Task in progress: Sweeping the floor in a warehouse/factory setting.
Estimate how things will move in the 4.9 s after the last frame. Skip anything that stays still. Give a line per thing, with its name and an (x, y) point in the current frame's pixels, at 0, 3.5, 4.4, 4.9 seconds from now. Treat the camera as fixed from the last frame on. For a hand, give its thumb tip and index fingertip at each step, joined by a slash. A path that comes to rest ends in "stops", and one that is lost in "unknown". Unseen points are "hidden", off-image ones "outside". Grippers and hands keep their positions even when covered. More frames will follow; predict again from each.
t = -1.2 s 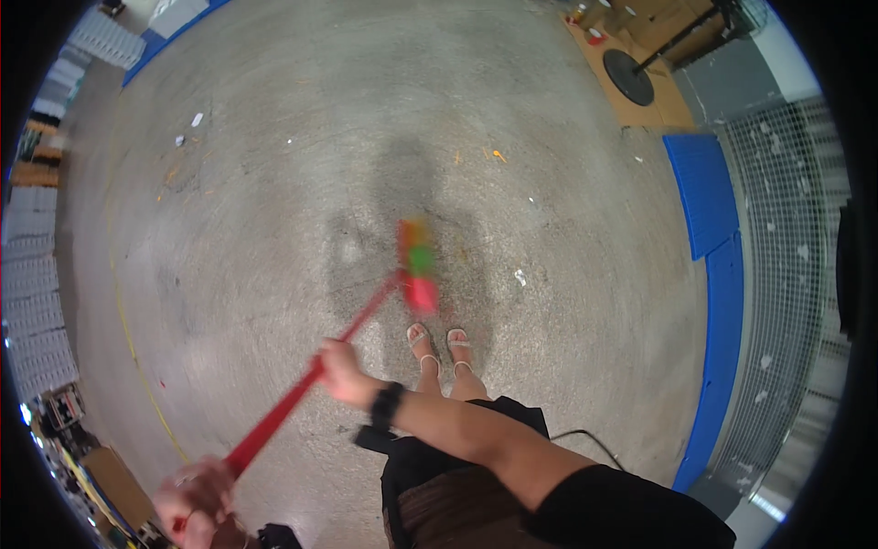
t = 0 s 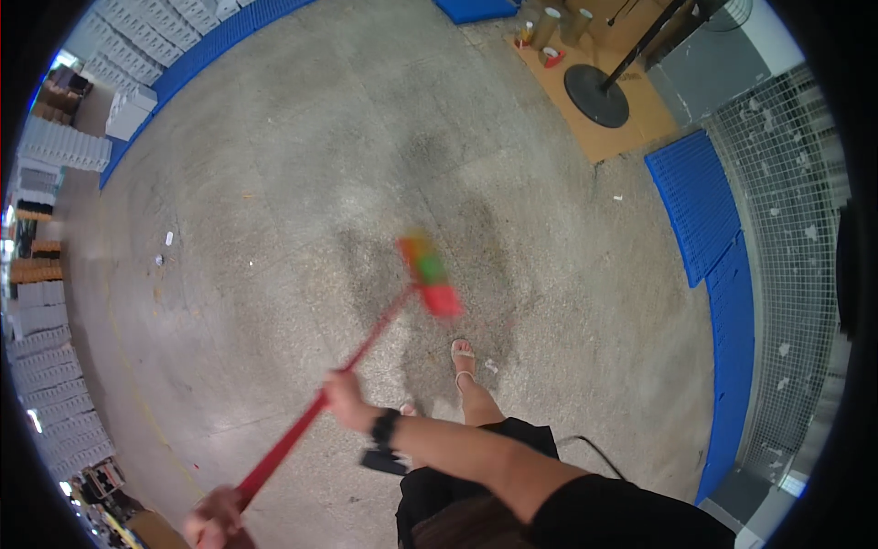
red broom with multicolored bristles: (362, 351) (538, 140) (597, 55) outside
left hand: (218, 525)/(233, 536) (580, 182)/(571, 179) (570, 73)/(571, 76) outside
right hand: (322, 385)/(323, 392) (494, 196)/(502, 204) (581, 94)/(583, 96) (356, 40)/(361, 46)

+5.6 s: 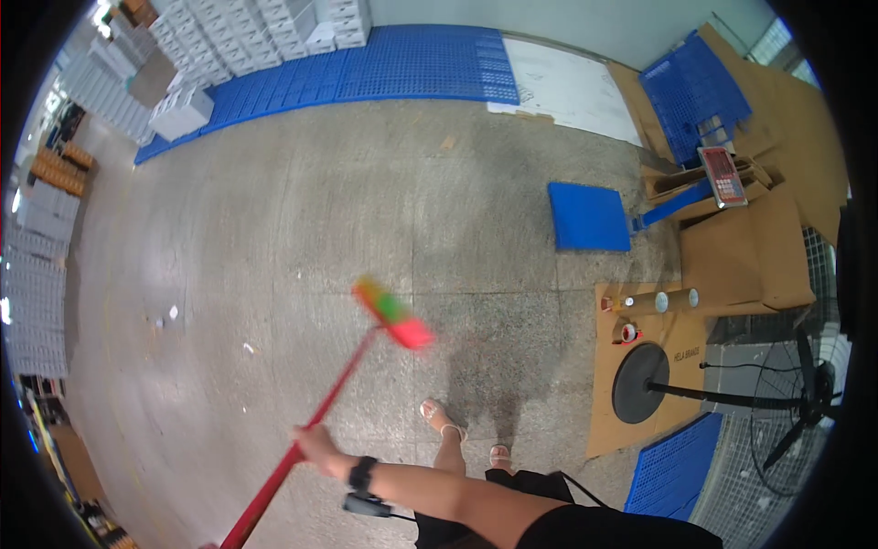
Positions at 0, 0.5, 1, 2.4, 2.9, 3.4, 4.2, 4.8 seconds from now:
red broom with multicolored bristles: (336, 390) (385, 209) (385, 114) (552, 36) (584, 68) (563, 94) (498, 30) (625, 55)
left hand: outside (262, 408)/(269, 402) (280, 134)/(288, 140) (519, 43)/(519, 48) (574, 75)/(573, 79) (523, 63)/(523, 69) (542, 15)/(539, 20) (611, 61)/(609, 62)
right hand: (297, 430)/(300, 444) (365, 255)/(370, 265) (372, 160)/(375, 163) (533, 52)/(534, 55) (575, 85)/(579, 88) (542, 108)/(544, 114) (466, 53)/(469, 65) (613, 65)/(618, 69)

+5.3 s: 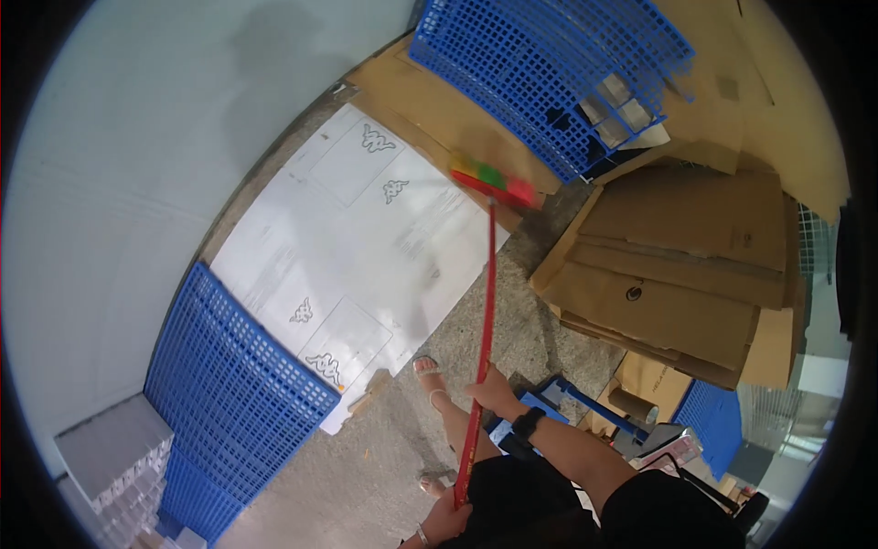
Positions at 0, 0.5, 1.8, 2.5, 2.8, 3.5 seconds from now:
red broom with multicolored bristles: (488, 323) (446, 495) outside outside outside outside
left hand: (466, 504)/(463, 500) outside outside outside outside outside
right hand: (467, 385)/(474, 370) (444, 532)/(451, 528) outside outside outside outside

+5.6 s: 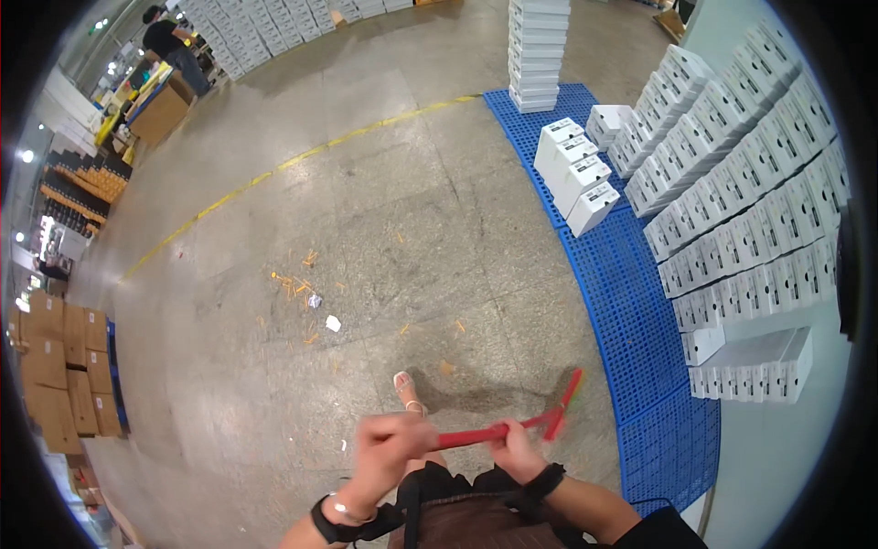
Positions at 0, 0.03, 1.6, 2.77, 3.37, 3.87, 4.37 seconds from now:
red broom with multicolored bristles: (494, 432) (489, 432) (440, 98) (382, 39) (263, 223) (319, 400) (323, 365)
left hand: (417, 431)/(422, 446) (420, 424)/(425, 436) (365, 49)/(364, 56) (365, 43)/(353, 50) (307, 228)/(302, 238) (474, 365)/(478, 366) (477, 330)/(482, 333)
right hand: (499, 417)/(502, 419) (498, 419)/(502, 420) (432, 138)/(431, 139) (391, 86)/(394, 87) (295, 237)/(303, 235) (336, 381)/(342, 373) (319, 310)/(323, 299)

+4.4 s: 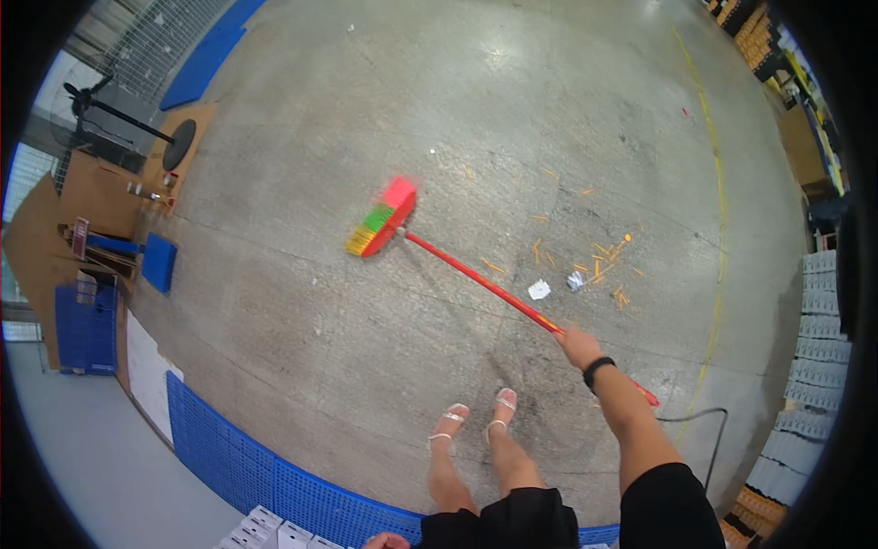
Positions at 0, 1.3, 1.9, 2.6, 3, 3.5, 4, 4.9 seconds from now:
red broom with multicolored bristles: (494, 288) (508, 219) (575, 227) (589, 128) (618, 195) (723, 243) outside (644, 42)
left hand: (401, 545)/(397, 544) (386, 469)/(387, 473) (331, 438)/(334, 441) (385, 243)/(383, 247) (402, 150)/(401, 152) (446, 108)/(445, 112) (436, 13)/(436, 15) outside
right hand: (557, 334)/(567, 339) (633, 323)/(638, 329) (674, 315)/(679, 326) (672, 216)/(675, 232) (695, 274)/(699, 293) (778, 327)/(781, 351) (577, 4)/(586, 17) (674, 39)/(684, 48)

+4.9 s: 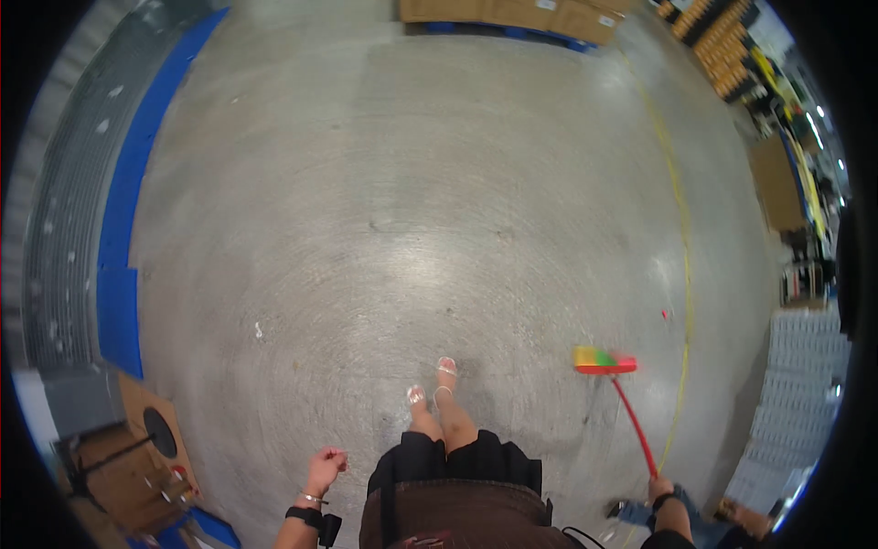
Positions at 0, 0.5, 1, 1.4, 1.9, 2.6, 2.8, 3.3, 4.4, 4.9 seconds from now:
red broom with multicolored bristles: (631, 414) (607, 387) (542, 419) (562, 447) (639, 505) (657, 387) (610, 281) (491, 91) (667, 245) (662, 127)
left hand: (341, 456)/(343, 459) (334, 361)/(324, 372) (406, 352)/(397, 357) (399, 351)/(397, 353) (374, 365)/(372, 366) (459, 290)/(455, 294) (455, 270)/(450, 274) (412, 255)/(412, 259) (483, 91)/(479, 98) (569, 94)/(564, 100)
right hand: (651, 476)/(654, 484) (596, 476)/(590, 485) (541, 446)/(540, 450) (566, 483)/(563, 487) (644, 525)/(641, 527) (675, 461)/(680, 472) (662, 380)/(667, 390) (560, 132)/(570, 149) (721, 317)/(726, 341) (704, 188)/(707, 203)

